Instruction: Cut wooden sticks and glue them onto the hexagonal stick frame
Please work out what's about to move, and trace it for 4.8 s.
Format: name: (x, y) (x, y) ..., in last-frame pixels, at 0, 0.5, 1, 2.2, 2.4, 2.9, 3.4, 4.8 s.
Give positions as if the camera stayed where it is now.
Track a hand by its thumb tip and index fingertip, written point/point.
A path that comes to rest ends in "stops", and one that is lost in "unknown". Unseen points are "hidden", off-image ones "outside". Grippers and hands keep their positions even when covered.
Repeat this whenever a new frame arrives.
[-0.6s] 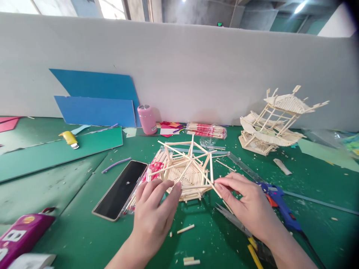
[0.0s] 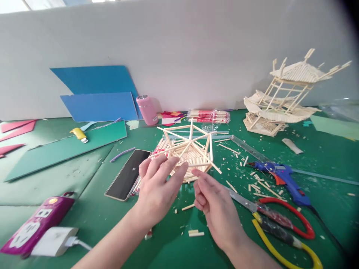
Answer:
wooden crossbar stick: (199, 165) (197, 164) (196, 162) (192, 166) (193, 166) (193, 165) (192, 166) (209, 158)
left hand: (178, 173)/(186, 168) (179, 172)/(189, 167) (178, 174)/(190, 165) (175, 174)/(174, 164) (174, 174)/(177, 167) (174, 173)/(177, 167) (170, 179)/(171, 170) (175, 182)/(181, 186)
right hand: (200, 179)/(193, 175) (196, 164)/(197, 182) (199, 161)/(197, 180) (186, 165)/(187, 173) (181, 163)/(182, 177) (178, 164)/(180, 176) (193, 180)/(189, 179) (206, 159)/(206, 158)

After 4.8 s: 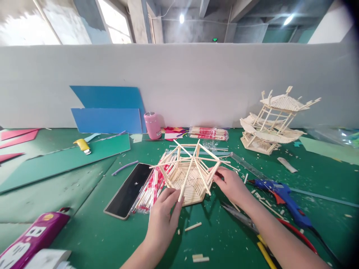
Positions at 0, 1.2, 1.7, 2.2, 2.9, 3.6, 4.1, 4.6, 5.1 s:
hexagonal stick frame: (190, 174) (190, 173) (190, 173) (190, 173) (190, 170) stops
short wooden stick: (193, 226) (193, 226) (198, 234) (212, 213) (200, 182) (199, 183) (194, 184) (195, 185) (199, 189)
wooden crossbar stick: (213, 173) (215, 166) (215, 166) (215, 166) (214, 162) (214, 159) (213, 161) (213, 162) (213, 169)
left hand: (181, 197)/(187, 202) (191, 229)/(192, 237) (190, 230)/(194, 242) (192, 227)/(194, 208) (194, 187)/(199, 188) (201, 186)/(201, 188) (198, 192)/(198, 186) (198, 187)/(196, 186) (195, 187)/(195, 186)
right hand: (210, 174)/(209, 173) (211, 225)/(204, 221) (205, 234)/(196, 234) (223, 216)/(216, 212) (212, 179)/(203, 178) (212, 179)/(203, 178) (206, 182)/(198, 182) (209, 183)/(199, 180) (204, 195)/(195, 194)

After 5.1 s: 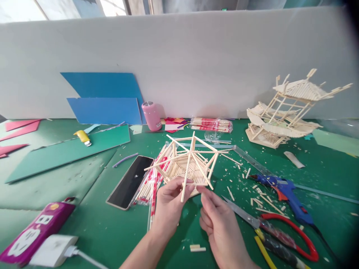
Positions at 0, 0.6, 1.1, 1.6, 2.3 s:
left hand: (194, 185)/(193, 184) (194, 191)/(193, 183) (192, 190)/(190, 182) (193, 193)/(192, 182) (191, 189)/(191, 184)
right hand: (202, 194)/(194, 191) (199, 184)/(194, 191) (199, 184)/(192, 191) stops

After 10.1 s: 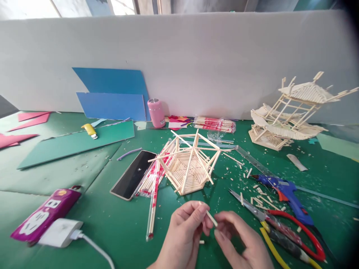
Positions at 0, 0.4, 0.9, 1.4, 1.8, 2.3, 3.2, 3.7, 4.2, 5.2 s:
short wooden stick: (211, 218) (206, 197) (201, 187) (199, 183) (197, 182) (194, 181) (195, 179) stops
left hand: (209, 205)/(211, 213) (202, 194)/(205, 194) (188, 193)/(182, 183) (190, 182)/(193, 179) (189, 184)/(193, 180) stops
right hand: (209, 228)/(207, 219) (202, 197)/(199, 198) (200, 184)/(200, 189) (196, 182)/(194, 182) (197, 181)/(194, 183) stops

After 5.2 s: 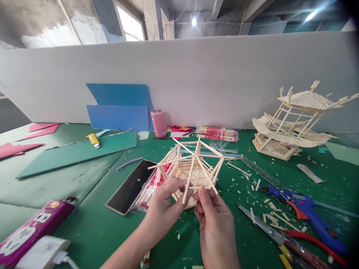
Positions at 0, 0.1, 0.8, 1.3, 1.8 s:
short wooden stick: (197, 188) (198, 187) (211, 211) (223, 232) (226, 232)
scissors with red and yellow handles: (279, 238) (279, 238) (279, 238) (279, 238) (287, 241)

